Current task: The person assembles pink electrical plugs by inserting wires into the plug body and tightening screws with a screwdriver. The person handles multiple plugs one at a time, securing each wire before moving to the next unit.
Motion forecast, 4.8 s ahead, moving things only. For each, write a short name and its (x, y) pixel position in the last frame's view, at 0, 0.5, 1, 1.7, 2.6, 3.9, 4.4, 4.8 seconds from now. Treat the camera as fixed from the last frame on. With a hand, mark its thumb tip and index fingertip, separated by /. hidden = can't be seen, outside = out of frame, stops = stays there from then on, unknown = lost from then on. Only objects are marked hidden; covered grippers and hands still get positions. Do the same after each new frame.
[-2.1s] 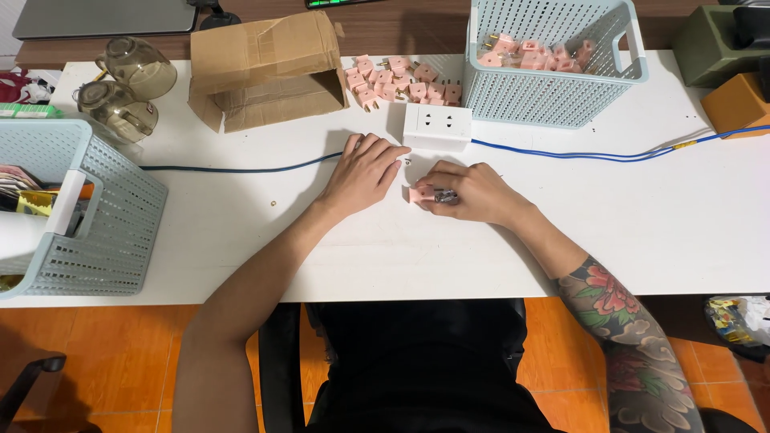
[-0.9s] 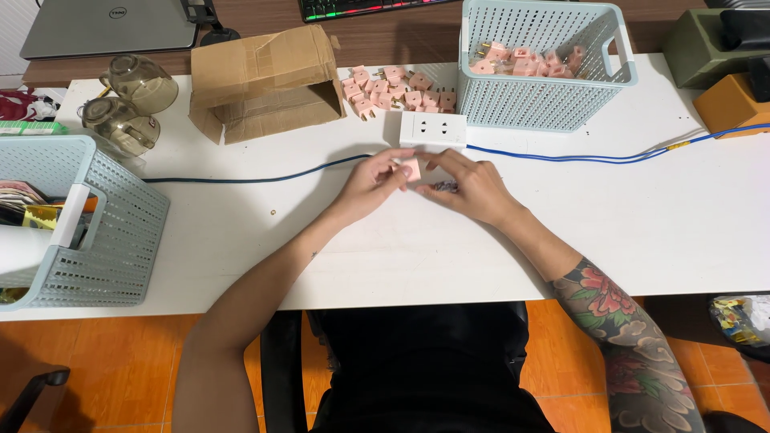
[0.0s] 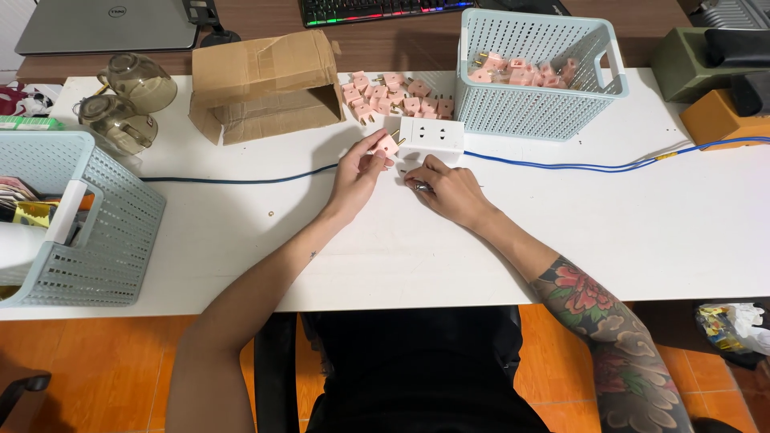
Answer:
pink electrical plug: (387, 146) (407, 177) (407, 175) (403, 156) (394, 146) (410, 171) (411, 175) (398, 147)
clear-handled screwdriver: (422, 186) (436, 179) (438, 187) (448, 161) (429, 169) (436, 173) (438, 164) (476, 148)
left hand: (379, 156)/(382, 133) (409, 177)/(416, 162) (408, 174)/(416, 159) (405, 164)/(408, 143) (387, 153)/(389, 145) (413, 177)/(418, 165) (416, 177)/(420, 168) (395, 157)/(398, 150)
right hand: (410, 185)/(411, 180) (424, 176)/(423, 170) (420, 184)/(418, 174) (427, 149)/(423, 151) (421, 169)/(419, 164) (421, 173)/(428, 165) (419, 170)/(431, 160) (456, 152)/(455, 134)

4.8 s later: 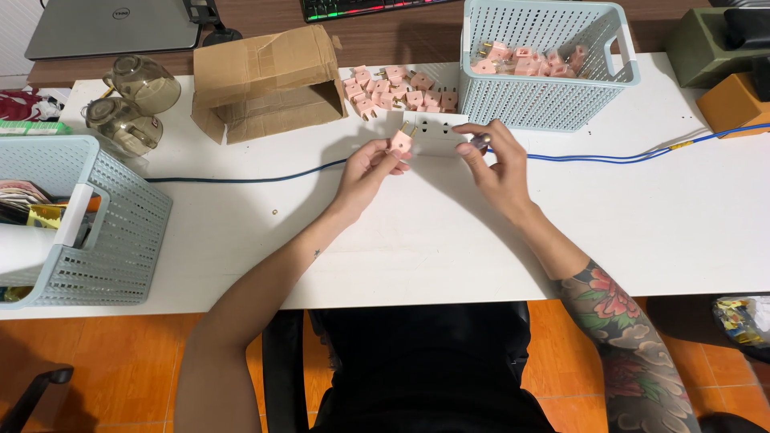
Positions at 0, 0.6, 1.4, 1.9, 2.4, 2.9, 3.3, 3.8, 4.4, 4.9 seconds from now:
clear-handled screwdriver: (479, 142) (449, 153) (435, 151) (436, 152) (443, 151) (444, 151) (444, 151) (446, 150) (445, 149) (440, 149)
right hand: (459, 146)/(457, 128) (445, 156)/(445, 149) (440, 155)/(439, 150) (436, 161)/(442, 151) (441, 156)/(446, 149) (443, 157)/(447, 150) (445, 157)/(448, 150) (447, 156)/(450, 149) (449, 155)/(450, 148) (443, 152)/(443, 146)

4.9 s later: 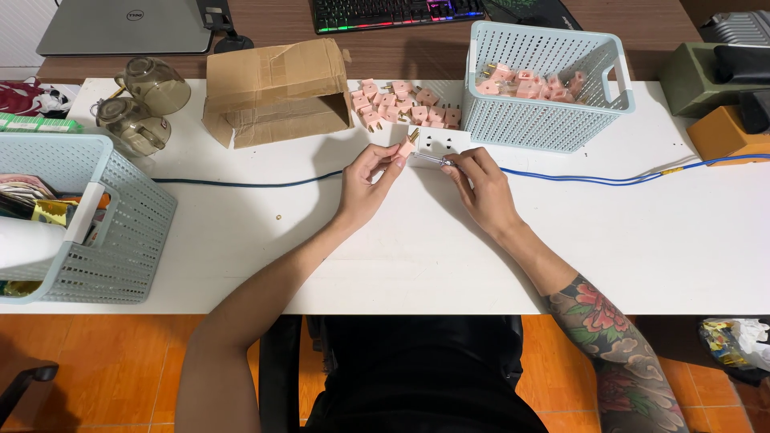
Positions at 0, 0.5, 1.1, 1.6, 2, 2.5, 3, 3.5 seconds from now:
clear-handled screwdriver: (444, 162) (443, 167) (445, 174) (442, 173) (442, 173) (441, 172) (442, 172) (439, 181)
left hand: (402, 161)/(400, 151) (405, 165)/(403, 158) (406, 170)/(405, 168) (403, 166)/(402, 164) (401, 165)/(399, 164) (404, 167)/(402, 166) (401, 164)/(399, 161) (399, 163)/(395, 163)
right hand: (447, 166)/(447, 159) (447, 166)/(444, 169) (435, 180)/(442, 171) (434, 180)/(441, 171) (433, 179)/(439, 171) (440, 171)/(435, 172) (434, 177)/(437, 171) (443, 167)/(431, 192)

